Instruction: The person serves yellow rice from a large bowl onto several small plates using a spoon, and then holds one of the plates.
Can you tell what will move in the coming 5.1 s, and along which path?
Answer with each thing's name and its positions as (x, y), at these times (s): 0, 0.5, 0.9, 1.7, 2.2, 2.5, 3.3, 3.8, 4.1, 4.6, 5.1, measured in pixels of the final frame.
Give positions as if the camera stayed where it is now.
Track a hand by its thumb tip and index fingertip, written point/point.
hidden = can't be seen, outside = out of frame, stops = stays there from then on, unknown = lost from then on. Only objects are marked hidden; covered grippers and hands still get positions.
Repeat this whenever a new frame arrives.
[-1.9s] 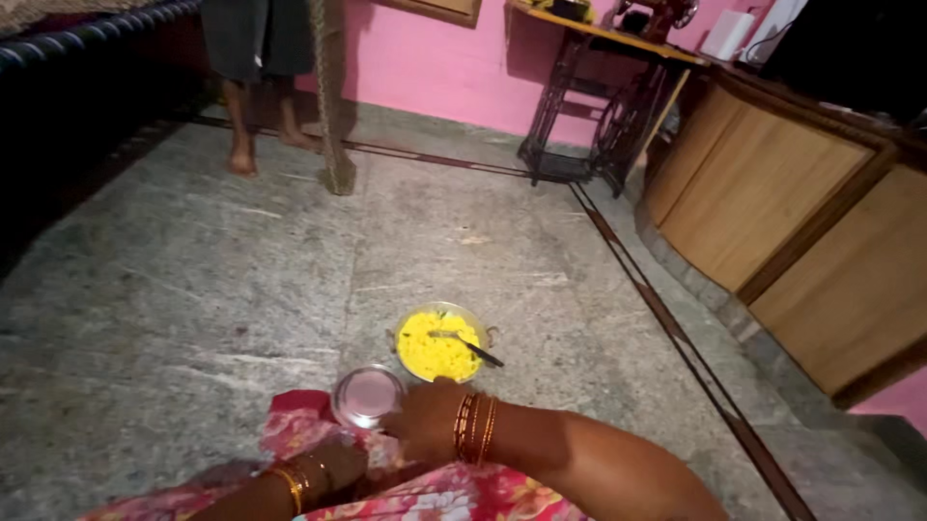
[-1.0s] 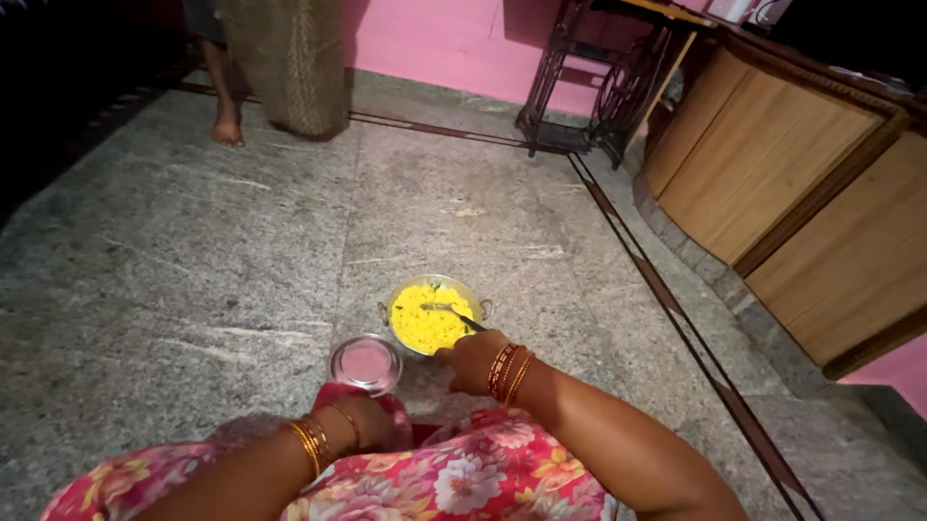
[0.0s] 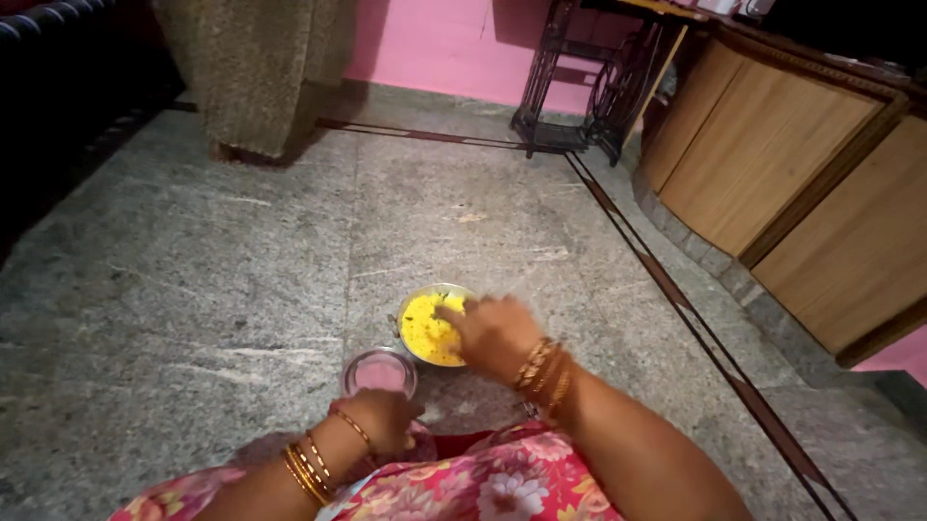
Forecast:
left hand: (404, 448)/(415, 419) (401, 458)/(415, 438) (392, 453)/(395, 440) (401, 449)/(416, 426) (404, 446)/(414, 414) (394, 439)/(413, 407) stops
right hand: (441, 347)/(440, 310) (459, 363)/(454, 328) (453, 373)/(444, 341) (449, 379)/(433, 346) (449, 381)/(431, 349) (448, 381)/(428, 350) (447, 384)/(428, 351) (448, 386)/(428, 356) stops

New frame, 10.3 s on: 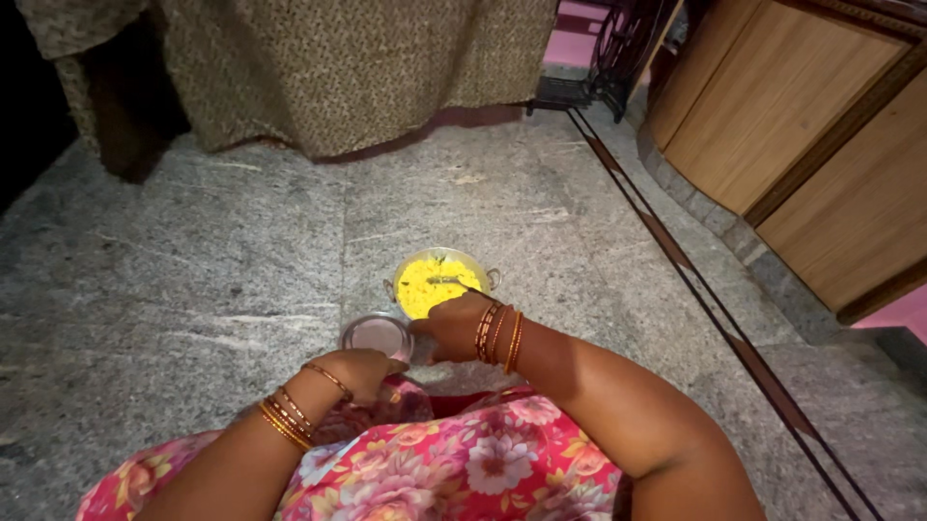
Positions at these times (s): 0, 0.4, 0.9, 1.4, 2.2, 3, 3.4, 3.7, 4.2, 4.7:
right hand: (434, 366)/(413, 335) (434, 366)/(417, 335) (435, 367)/(416, 335) (435, 369)/(414, 336) (438, 361)/(422, 329) (436, 367)/(414, 336) (426, 386)/(401, 358) stops

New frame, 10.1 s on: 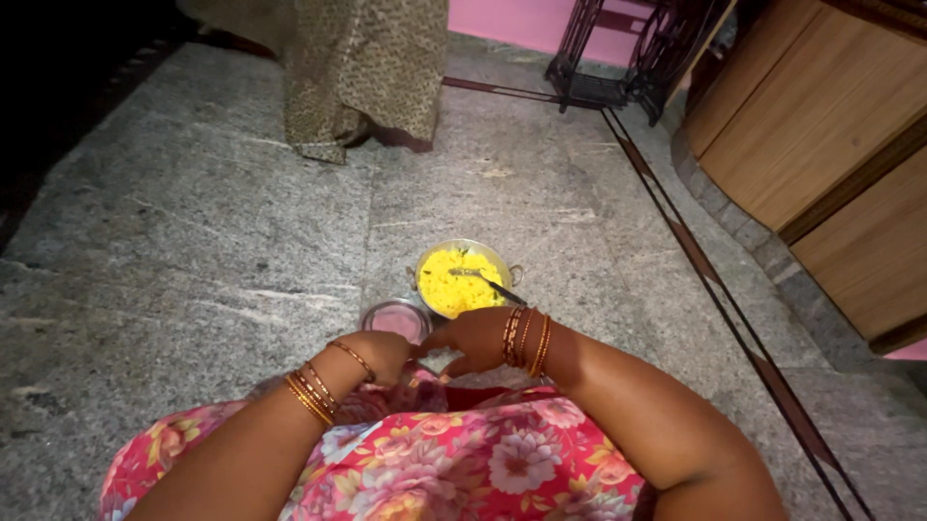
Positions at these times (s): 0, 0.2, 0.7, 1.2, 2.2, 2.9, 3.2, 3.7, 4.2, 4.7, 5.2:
left hand: (385, 381)/(419, 359) (388, 384)/(421, 356) (392, 381)/(424, 355) (397, 382)/(423, 355) (408, 386)/(419, 358) (406, 386)/(423, 355) (403, 385)/(422, 356) (404, 384)/(419, 357) (401, 385)/(422, 356) (400, 381)/(423, 359) (411, 381)/(428, 354)
right hand: (447, 382)/(416, 355) (447, 381)/(414, 356) (446, 382)/(414, 355) (446, 382)/(417, 354) (446, 384)/(416, 358) (445, 385)/(414, 357) (446, 384)/(417, 357) (446, 381)/(415, 354) (447, 382)/(418, 355) (477, 277)/(498, 222) (509, 238)/(554, 211)

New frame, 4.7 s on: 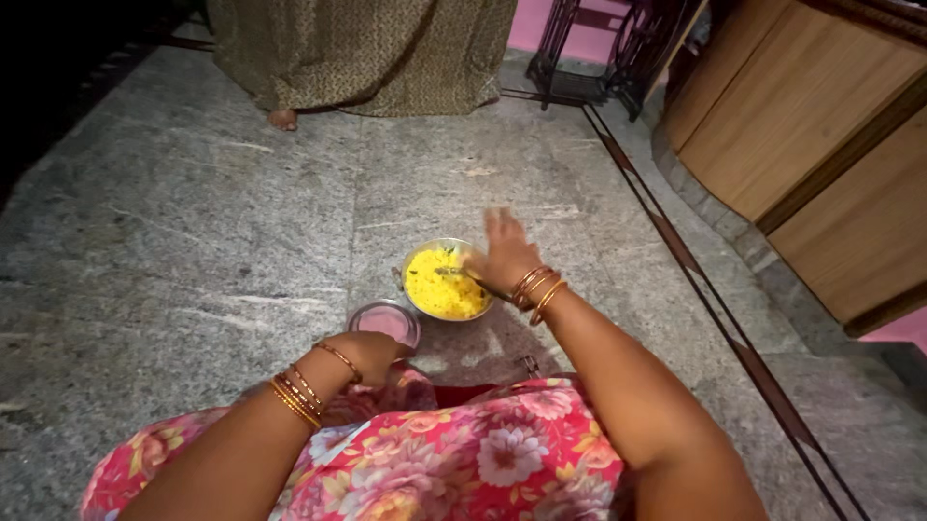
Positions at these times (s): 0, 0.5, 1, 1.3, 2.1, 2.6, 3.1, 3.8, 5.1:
right hand: (461, 274)/(480, 218) (492, 234)/(536, 205) (503, 235)/(541, 209) (501, 265)/(530, 223) (502, 270)/(531, 226) (501, 271)/(529, 225) (445, 233)/(447, 235) (447, 226)/(429, 235) (435, 296)/(436, 291)

